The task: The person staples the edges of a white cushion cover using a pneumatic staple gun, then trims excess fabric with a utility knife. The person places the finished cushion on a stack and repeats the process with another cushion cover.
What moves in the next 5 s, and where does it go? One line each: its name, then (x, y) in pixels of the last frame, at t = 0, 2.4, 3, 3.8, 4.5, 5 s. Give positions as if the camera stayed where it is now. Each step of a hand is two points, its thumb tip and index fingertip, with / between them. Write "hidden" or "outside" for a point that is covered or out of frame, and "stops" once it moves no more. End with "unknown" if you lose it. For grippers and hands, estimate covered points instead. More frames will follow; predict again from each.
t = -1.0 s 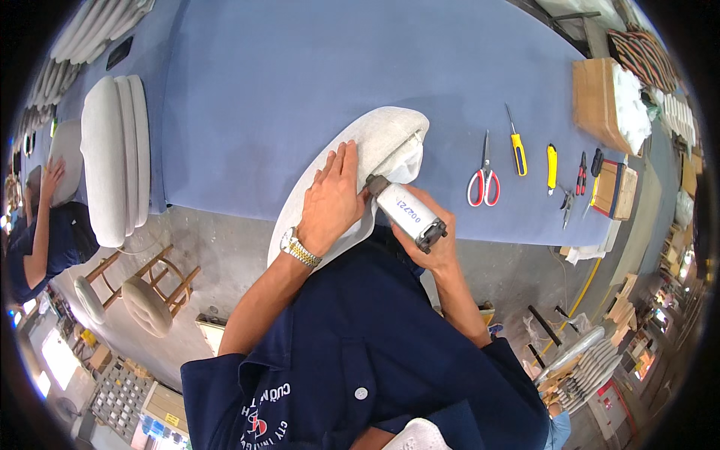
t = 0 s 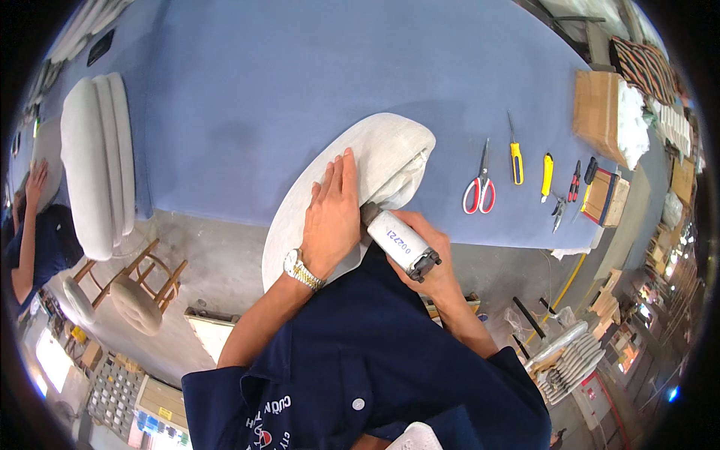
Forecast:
light gray upholstered cushion: (360, 174) (342, 222) (342, 222) (380, 179) (381, 165) (382, 161)
silver pneumatic staple gun: (401, 242) (441, 191) (449, 189) (436, 198) (433, 221) (436, 217)
left hand: (351, 202)/(344, 152) (270, 241)/(251, 235) (312, 151)/(305, 150) (375, 171)/(371, 135) (379, 202)/(364, 152) (384, 198)/(368, 150)
right hand: (387, 250)/(391, 211) (421, 203)/(433, 179) (429, 200)/(440, 181) (417, 209)/(429, 181) (416, 227)/(425, 192) (416, 228)/(425, 195)

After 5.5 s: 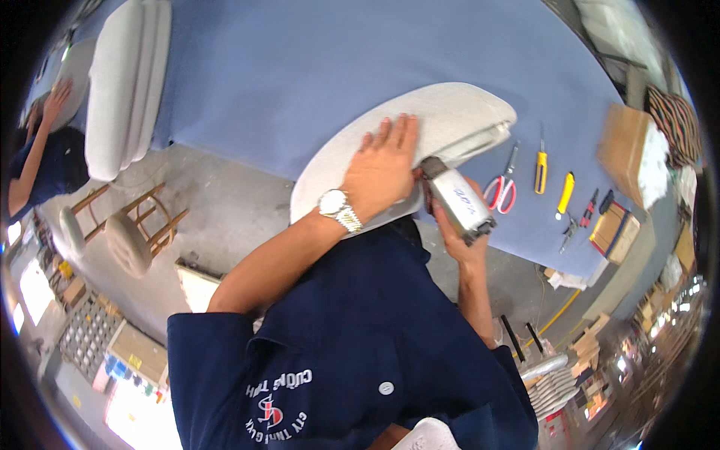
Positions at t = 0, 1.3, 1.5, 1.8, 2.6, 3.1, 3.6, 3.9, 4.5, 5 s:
light gray upholstered cushion: (419, 137) (403, 138) (403, 135) (402, 134) (407, 132) (405, 136) (405, 139) (415, 135) (396, 133) (397, 139)
silver pneumatic staple gun: (457, 199) (437, 195) (436, 201) (437, 200) (426, 211) (426, 212) (425, 222) (418, 208) (421, 187) (417, 204)
left hand: (410, 170)/(410, 116) (384, 176)/(381, 120) (381, 176)/(376, 121) (383, 177)/(378, 121) (381, 180)/(378, 125) (381, 181)/(379, 127) (377, 179)/(383, 127) (388, 178)/(403, 123) (375, 171)/(367, 125) (373, 178)/(354, 131)
right hand: (434, 210)/(448, 178) (420, 202)/(436, 169) (419, 209)/(433, 174) (418, 208)/(431, 171) (411, 222)/(423, 183) (411, 218)/(421, 184) (409, 224)/(416, 191) (406, 215)/(415, 184) (403, 197)/(413, 165) (403, 212)/(411, 176)

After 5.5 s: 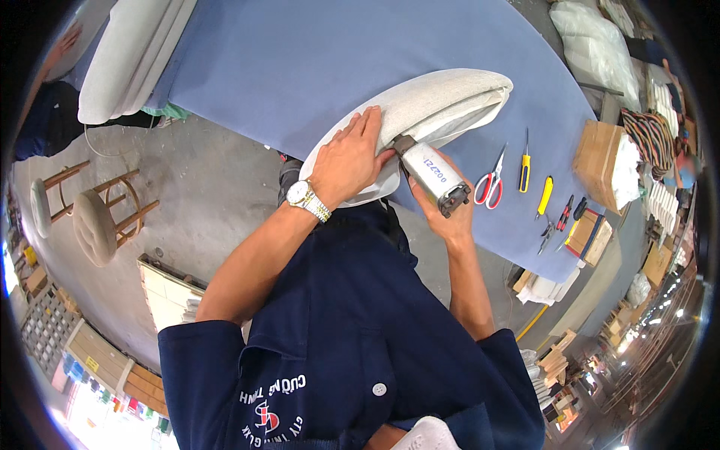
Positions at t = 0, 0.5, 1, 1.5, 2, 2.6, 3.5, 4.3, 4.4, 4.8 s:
silver pneumatic staple gun: (432, 174) (431, 184) (426, 192) (422, 183) (407, 181) (409, 185) (410, 200) (393, 207) stops
left hand: (385, 153)/(374, 107) (384, 160)/(381, 109) (376, 162)/(379, 112) (381, 178)/(381, 110) (363, 163)/(354, 112) (366, 167)/(358, 116) (371, 187)/(370, 117) (355, 181)/(346, 128) (355, 179)/(345, 127) (347, 178)/(344, 123)
right hand: (413, 183)/(425, 150) (410, 191)/(421, 158) (407, 200)/(418, 166) (404, 192)/(414, 160) (396, 188)/(406, 154) (395, 192)/(403, 159) (396, 205)/(404, 174) (383, 211)/(390, 174) (380, 212)/(388, 174) (377, 215)/(386, 175)

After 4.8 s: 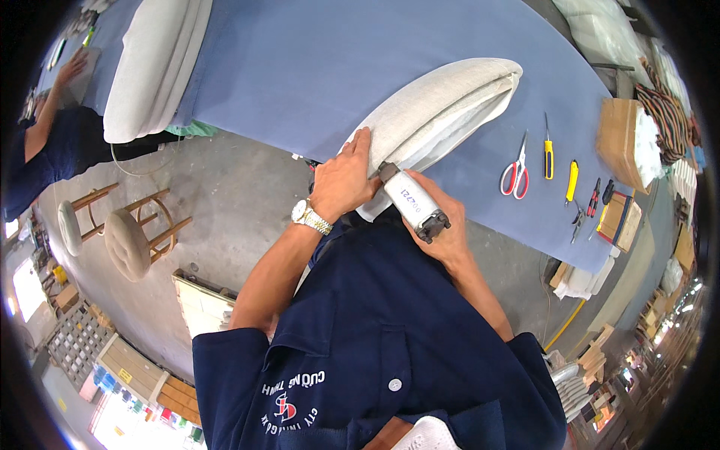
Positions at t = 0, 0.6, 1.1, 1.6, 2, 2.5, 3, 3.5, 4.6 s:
light gray upholstered cushion: (423, 118) (416, 115) (415, 115) (412, 116) (412, 115) (411, 118) (402, 112) (424, 119) (433, 121)
silver pneumatic staple gun: (413, 201) (405, 186) (402, 184) (401, 195) (404, 199) (394, 203) (425, 171) (440, 197) (435, 221)
left hand: (373, 180)/(363, 127) (372, 187)/(367, 119) (372, 175)/(357, 126) (374, 182)/(358, 133) (372, 183)/(359, 131) (366, 189)/(360, 135) (387, 182)/(359, 137) (399, 195)/(369, 145) (392, 211)/(372, 158)
right hand: (404, 212)/(409, 172) (396, 199)/(399, 162) (394, 199)/(401, 161) (395, 206)/(400, 172) (394, 211)/(402, 177) (392, 217)/(392, 180) (413, 188)/(416, 155) (429, 205)/(425, 174) (425, 229)/(422, 192)

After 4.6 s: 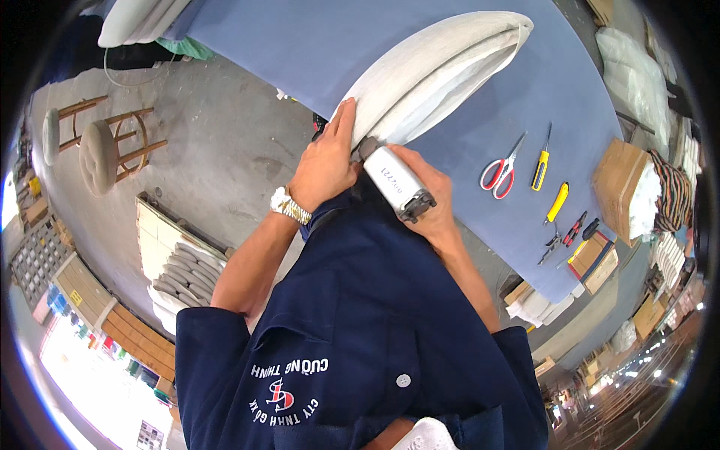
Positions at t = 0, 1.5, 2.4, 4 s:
light gray upholstered cushion: (425, 81) (423, 79) (419, 53) (420, 74)
silver pneumatic staple gun: (395, 180) (447, 196) (443, 132) (443, 132)
yellow utility knife: (557, 202) (557, 202) (557, 202) (546, 187)
left hand: (355, 163)/(348, 102) (369, 160)/(344, 104) (441, 150)/(398, 85) (366, 168)/(364, 113)
right hand: (384, 189)/(391, 147) (432, 203)/(442, 169) (452, 39)/(455, 32) (535, 197)/(545, 199)

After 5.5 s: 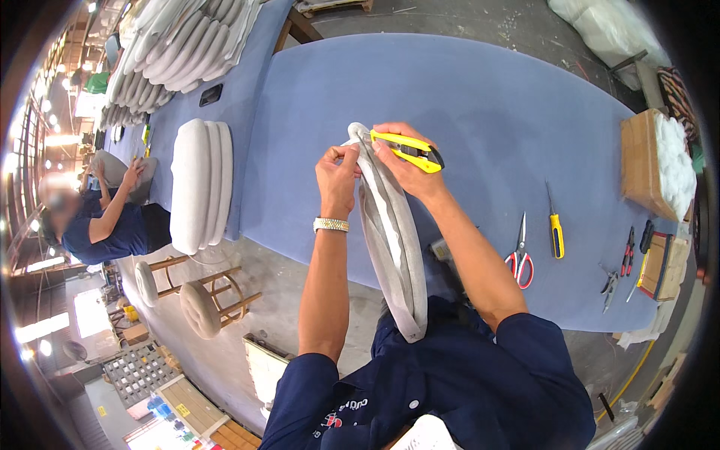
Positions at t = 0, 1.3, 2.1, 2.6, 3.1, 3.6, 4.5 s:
yellow utility knife: (409, 151) (368, 165) (387, 174) (390, 171) (386, 162) (382, 159) (451, 244)
left hand: (356, 145)/(356, 154) (361, 143)/(360, 152) (357, 142)/(356, 151) (361, 138)/(354, 147) (354, 141)/(354, 150) (354, 139)/(354, 148) (351, 124)/(347, 132)
right hand: (377, 144)/(378, 130) (371, 151)/(372, 136) (375, 159)/(377, 145) (376, 159)/(378, 143) (375, 158)/(378, 140) (374, 155)/(375, 141) (406, 221)/(409, 206)

